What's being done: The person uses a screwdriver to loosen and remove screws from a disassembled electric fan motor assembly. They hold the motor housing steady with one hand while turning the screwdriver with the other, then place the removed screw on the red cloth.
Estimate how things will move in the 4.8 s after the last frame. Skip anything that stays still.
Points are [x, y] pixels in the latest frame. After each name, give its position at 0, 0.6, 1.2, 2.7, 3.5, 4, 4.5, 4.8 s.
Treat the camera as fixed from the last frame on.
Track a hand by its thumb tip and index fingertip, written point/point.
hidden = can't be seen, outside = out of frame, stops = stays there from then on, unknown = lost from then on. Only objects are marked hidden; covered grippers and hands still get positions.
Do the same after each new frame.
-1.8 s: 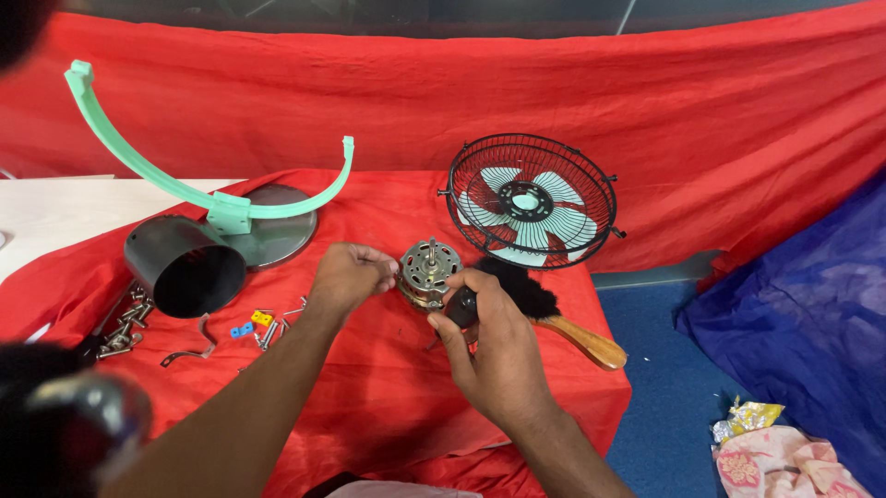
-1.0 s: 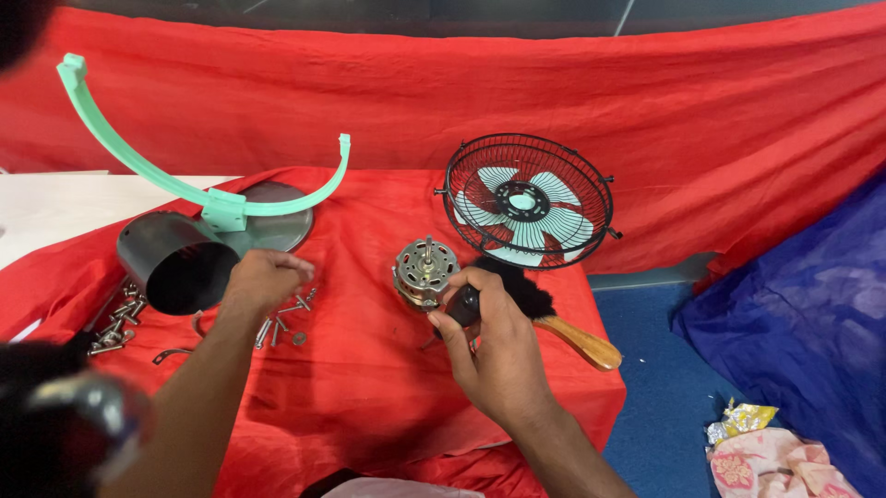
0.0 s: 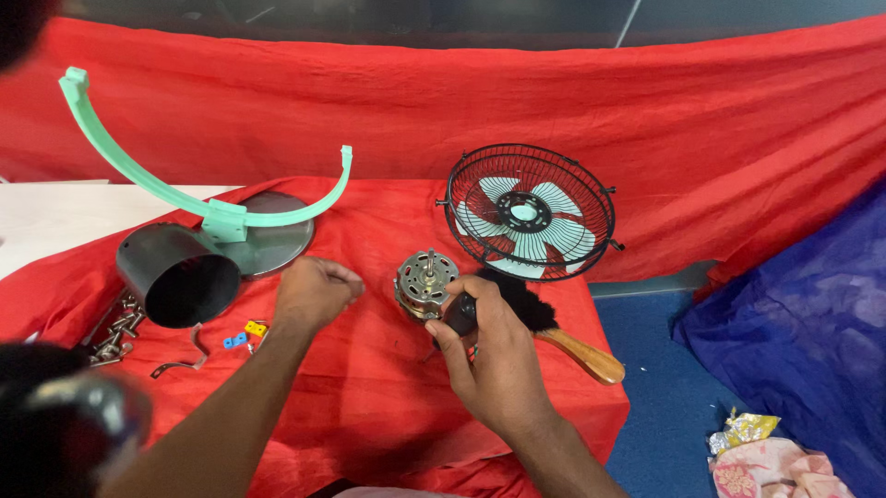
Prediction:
black-handled screwdriver: [460, 315] [459, 315] [457, 317] [458, 317] [452, 279] [436, 237] [427, 224] [429, 224]
left hand: [353, 289]/[354, 290] [385, 298]/[393, 294] [385, 256]/[389, 290] [397, 259]/[390, 286] [403, 268]/[395, 292] [403, 268]/[398, 291] stops
right hand: [434, 324]/[451, 288] [432, 325]/[452, 284] [432, 326]/[452, 289] [433, 329]/[451, 289] [429, 299]/[456, 233] [418, 246]/[441, 185] [410, 235]/[427, 175] [417, 241]/[427, 173]

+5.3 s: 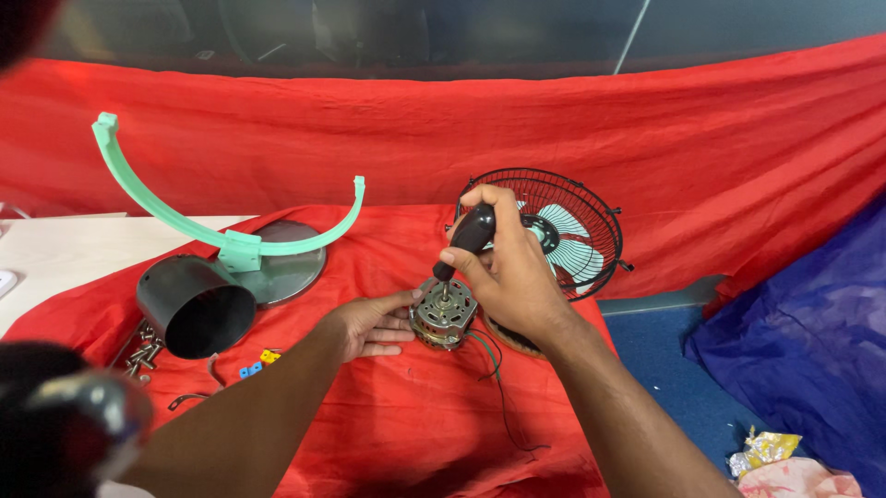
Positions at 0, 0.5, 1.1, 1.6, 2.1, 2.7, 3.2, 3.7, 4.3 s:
black-handled screwdriver: [458, 250] [412, 277] [367, 421] [385, 369] [448, 266] [454, 250] [430, 249] [415, 249] [409, 252]
right hand: [449, 254]/[468, 201] [408, 311]/[392, 262] [391, 444]/[349, 435] [391, 380]/[360, 349] [435, 276]/[444, 220] [446, 256]/[457, 207] [420, 261]/[420, 208] [394, 241]/[394, 191] [397, 232]/[381, 166]

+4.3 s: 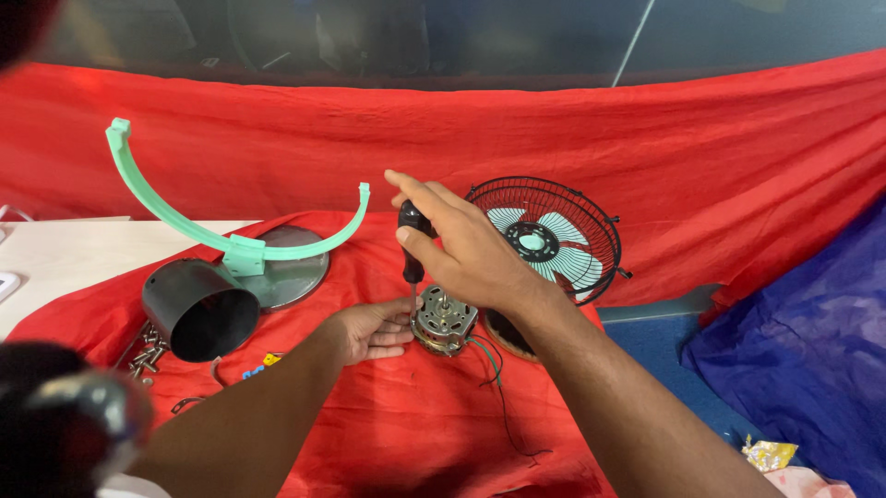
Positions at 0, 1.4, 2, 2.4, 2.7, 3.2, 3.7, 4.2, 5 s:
right hand: [402, 233]/[388, 169] [396, 247]/[381, 206] [391, 247]/[382, 209] [405, 243]/[374, 198] [410, 239]/[393, 202] [409, 244]/[388, 194] [414, 244]/[386, 194] [405, 249]/[372, 198] [392, 249]/[379, 209]

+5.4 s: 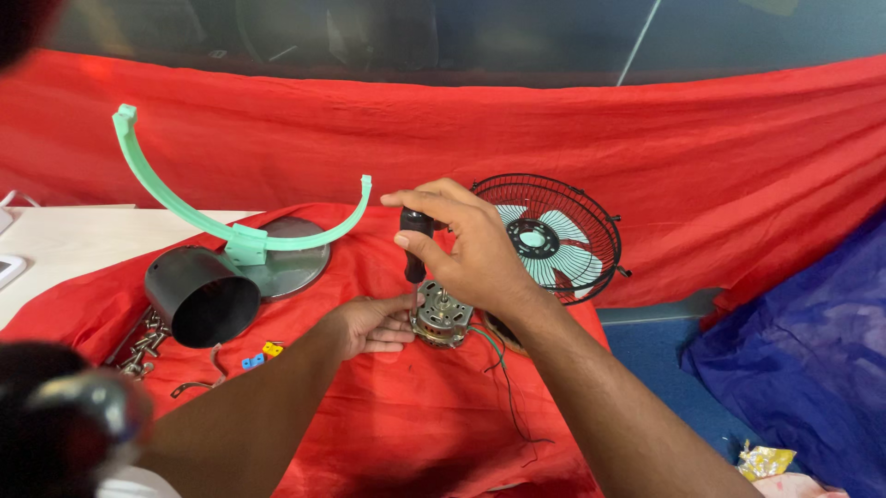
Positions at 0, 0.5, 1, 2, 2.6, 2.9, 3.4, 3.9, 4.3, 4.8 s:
right hand: [405, 242]/[388, 200] [417, 240]/[395, 179] [417, 236]/[391, 181] [402, 233]/[393, 196] [408, 231]/[399, 186] [403, 242]/[395, 195] [403, 232]/[398, 195] [407, 234]/[400, 191] [421, 225]/[416, 183] [406, 231]/[401, 193]

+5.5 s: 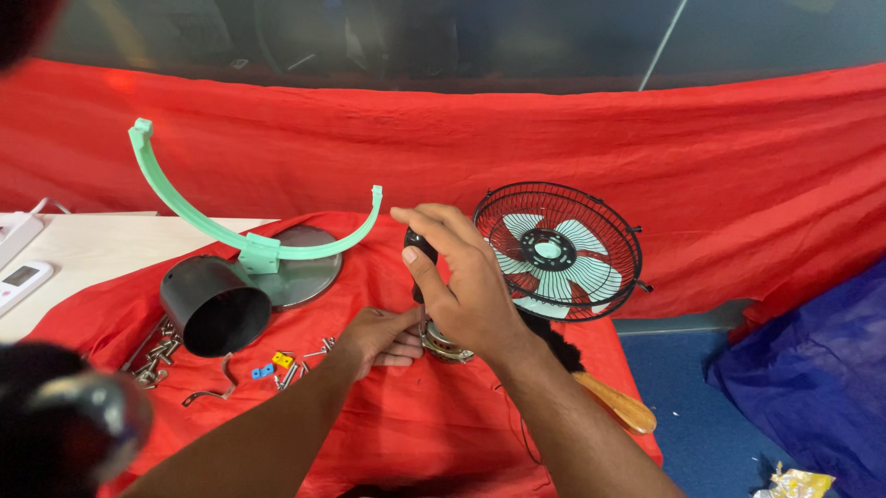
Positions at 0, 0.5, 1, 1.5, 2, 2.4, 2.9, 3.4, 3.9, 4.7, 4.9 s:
right hand: [410, 252]/[399, 213] [417, 250]/[408, 206] [420, 257]/[411, 206] [411, 247]/[409, 206] [416, 249]/[417, 210] [409, 258]/[419, 221] [411, 255]/[407, 216] [417, 252]/[414, 211] [407, 257]/[408, 210] [414, 255]/[416, 225] [417, 255]/[401, 219]

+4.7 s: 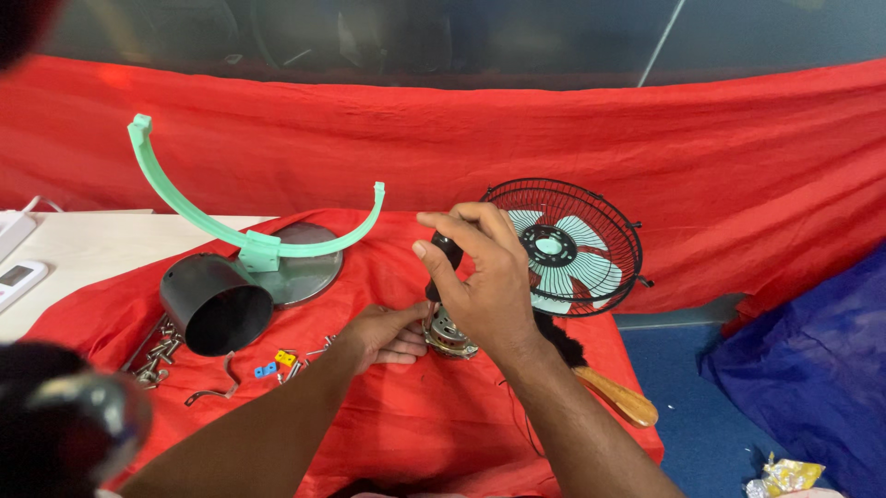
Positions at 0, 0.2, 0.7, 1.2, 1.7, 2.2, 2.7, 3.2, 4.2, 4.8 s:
right hand: [422, 247]/[424, 217] [425, 247]/[409, 211] [425, 234]/[419, 198] [416, 249]/[421, 216] [424, 246]/[429, 211] [424, 248]/[418, 206] [420, 243]/[426, 201] [432, 242]/[428, 195] [418, 250]/[425, 216] [426, 243]/[424, 212]

